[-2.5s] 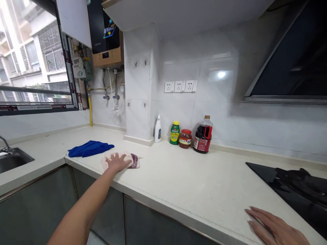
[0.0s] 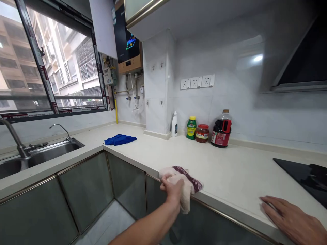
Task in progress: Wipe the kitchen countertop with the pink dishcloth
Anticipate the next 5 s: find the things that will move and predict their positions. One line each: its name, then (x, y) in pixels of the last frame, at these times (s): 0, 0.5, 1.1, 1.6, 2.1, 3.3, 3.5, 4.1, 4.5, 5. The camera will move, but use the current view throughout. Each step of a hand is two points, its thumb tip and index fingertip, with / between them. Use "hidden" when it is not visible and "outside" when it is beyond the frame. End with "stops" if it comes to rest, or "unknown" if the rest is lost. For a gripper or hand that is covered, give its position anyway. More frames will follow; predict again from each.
pink dishcloth: (181, 184) (204, 195) (240, 212) (188, 188) (158, 173) (174, 175) (188, 172) (245, 210) (240, 208) (184, 184)

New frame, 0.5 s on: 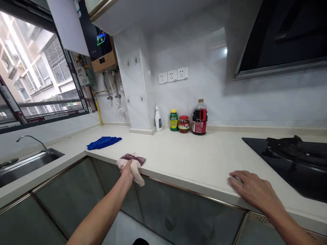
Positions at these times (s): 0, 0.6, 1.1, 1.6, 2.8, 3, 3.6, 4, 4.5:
pink dishcloth: (185, 183) (214, 192) (170, 180) (142, 170) (154, 170) (169, 165) (217, 189) (214, 189) (167, 177)
right hand: (233, 180)/(230, 177) (235, 179)/(231, 178) (234, 178)/(232, 178) (232, 175)/(231, 177) (232, 173)/(232, 177) (232, 173)/(232, 177) (235, 173)/(236, 178) (240, 174)/(239, 179) (234, 175)/(235, 178)

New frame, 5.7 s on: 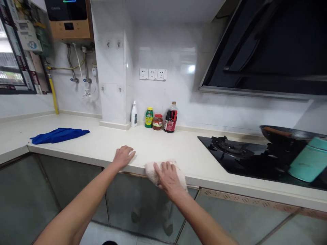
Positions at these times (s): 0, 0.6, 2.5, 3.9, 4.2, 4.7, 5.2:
pink dishcloth: (166, 175) (167, 173) (283, 193) (264, 165) (213, 161) (214, 170) (185, 142)
right hand: (161, 185)/(155, 164) (163, 185)/(158, 168) (284, 202)/(281, 182) (244, 159)/(247, 161) (203, 159)/(203, 155) (208, 167)/(208, 162) (178, 140)/(181, 139)

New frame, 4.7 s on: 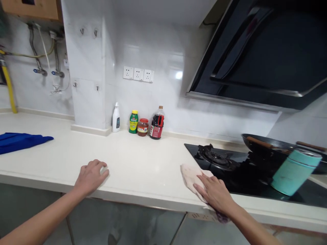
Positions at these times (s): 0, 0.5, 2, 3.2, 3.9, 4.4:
pink dishcloth: (201, 186) (171, 151) (125, 185) (189, 199) (113, 192) (161, 197)
right hand: (195, 184)/(194, 176) (163, 149)/(167, 147) (116, 203)/(119, 184) (191, 211)/(187, 193) (111, 193)/(108, 184) (163, 195)/(166, 181)

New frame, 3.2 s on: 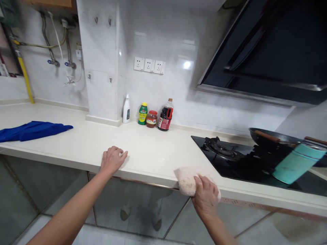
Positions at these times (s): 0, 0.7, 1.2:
pink dishcloth: (196, 182) (131, 173) (172, 179)
right hand: (197, 191)/(195, 177) (129, 174)/(127, 167) (174, 178)/(176, 167)

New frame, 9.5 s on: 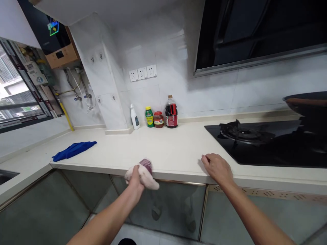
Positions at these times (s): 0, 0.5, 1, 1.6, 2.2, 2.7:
pink dishcloth: hidden (194, 183) (177, 210) (167, 174) (178, 175) (278, 181)
right hand: (204, 157)/(204, 162) (203, 155)/(205, 164) (205, 189)/(204, 178) (168, 189)/(162, 172) (176, 176)/(170, 170) (276, 186)/(271, 169)

